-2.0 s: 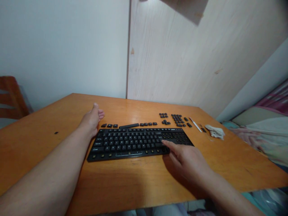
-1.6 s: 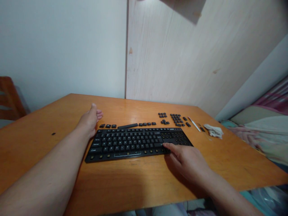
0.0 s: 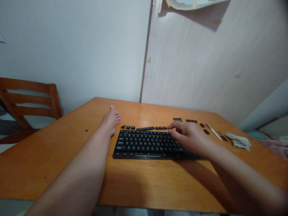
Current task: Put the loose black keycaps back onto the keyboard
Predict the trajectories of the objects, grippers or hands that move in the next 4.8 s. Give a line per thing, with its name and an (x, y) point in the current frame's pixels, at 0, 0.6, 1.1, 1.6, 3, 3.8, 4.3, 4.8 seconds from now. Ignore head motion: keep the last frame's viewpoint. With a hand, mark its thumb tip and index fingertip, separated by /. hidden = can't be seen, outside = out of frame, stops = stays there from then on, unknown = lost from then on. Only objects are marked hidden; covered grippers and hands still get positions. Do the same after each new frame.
black Ctrl keycap: (123, 127) (123, 127) (122, 128) (123, 120) hidden hidden (115, 154) hidden
left hand: (111, 106)/(120, 114) (110, 106)/(119, 114) (110, 107)/(119, 113) (117, 109)/(122, 114) (123, 114)/(122, 116) stops
right hand: (171, 131)/(168, 132) (128, 125)/(129, 125) (123, 129)/(126, 129) (125, 122)/(127, 121) (121, 155)/(125, 156) (120, 155)/(123, 156) (118, 155)/(119, 155) unknown

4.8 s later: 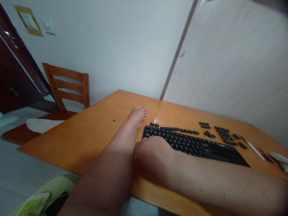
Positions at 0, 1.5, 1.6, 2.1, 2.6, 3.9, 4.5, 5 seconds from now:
black Windows keycap: (152, 124) (152, 124) (152, 124) (152, 124) (152, 124) hidden (153, 148) (153, 149)

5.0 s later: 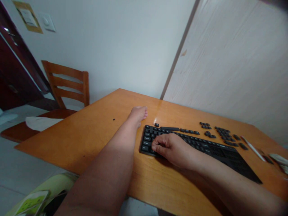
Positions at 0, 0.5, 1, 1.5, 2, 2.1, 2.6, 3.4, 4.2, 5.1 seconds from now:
right hand: (155, 149)/(156, 154) (153, 149)/(156, 154) (154, 148)/(156, 150) (153, 148)/(156, 151) (154, 149)/(156, 149) (153, 149)/(156, 149) (155, 147)/(157, 148) (163, 154)/(153, 153) (159, 123)/(160, 123) (157, 125)/(156, 123)

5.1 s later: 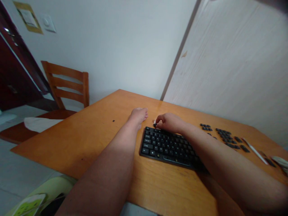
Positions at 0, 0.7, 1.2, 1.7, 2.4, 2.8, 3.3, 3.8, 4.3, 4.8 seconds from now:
black Alt keycap: (155, 125) (154, 125) (154, 125) (159, 139) (161, 154) stops
right hand: (157, 126)/(156, 124) (157, 127)/(156, 125) (156, 127)/(156, 126) (161, 142)/(160, 140) (164, 159)/(163, 157) (164, 158)/(165, 157) (165, 161)/(163, 162) (167, 173)/(157, 154) (172, 175)/(160, 154) (170, 173)/(160, 160)

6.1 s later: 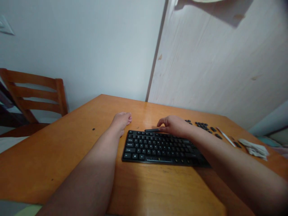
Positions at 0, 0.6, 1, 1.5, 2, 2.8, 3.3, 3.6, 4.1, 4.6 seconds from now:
long black spacebar keycap: (154, 130) (153, 130) (155, 127) (160, 145) (160, 155) (159, 157) stops
left hand: (132, 115)/(131, 117) (131, 115)/(131, 118) (132, 115)/(131, 117) (141, 115)/(139, 117) (155, 147)/(154, 127) (154, 158)/(156, 131) (154, 158)/(155, 131) (154, 159)/(155, 132) (154, 159)/(155, 133) (154, 160)/(154, 135)
right hand: (160, 129)/(159, 127) (158, 131)/(155, 131) (158, 130)/(157, 128) (166, 149)/(166, 148) (168, 159)/(169, 161) (166, 161)/(167, 163) (173, 159)/(172, 161) (174, 160)/(174, 163) (173, 160)/(174, 163) (173, 160)/(176, 165)

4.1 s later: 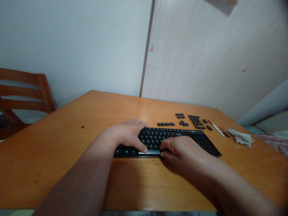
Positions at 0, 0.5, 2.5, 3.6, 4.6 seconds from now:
right hand: (165, 153)/(166, 156) (165, 153)/(168, 157) (172, 154)/(170, 160) (171, 155)/(176, 163) (183, 127)/(181, 131)

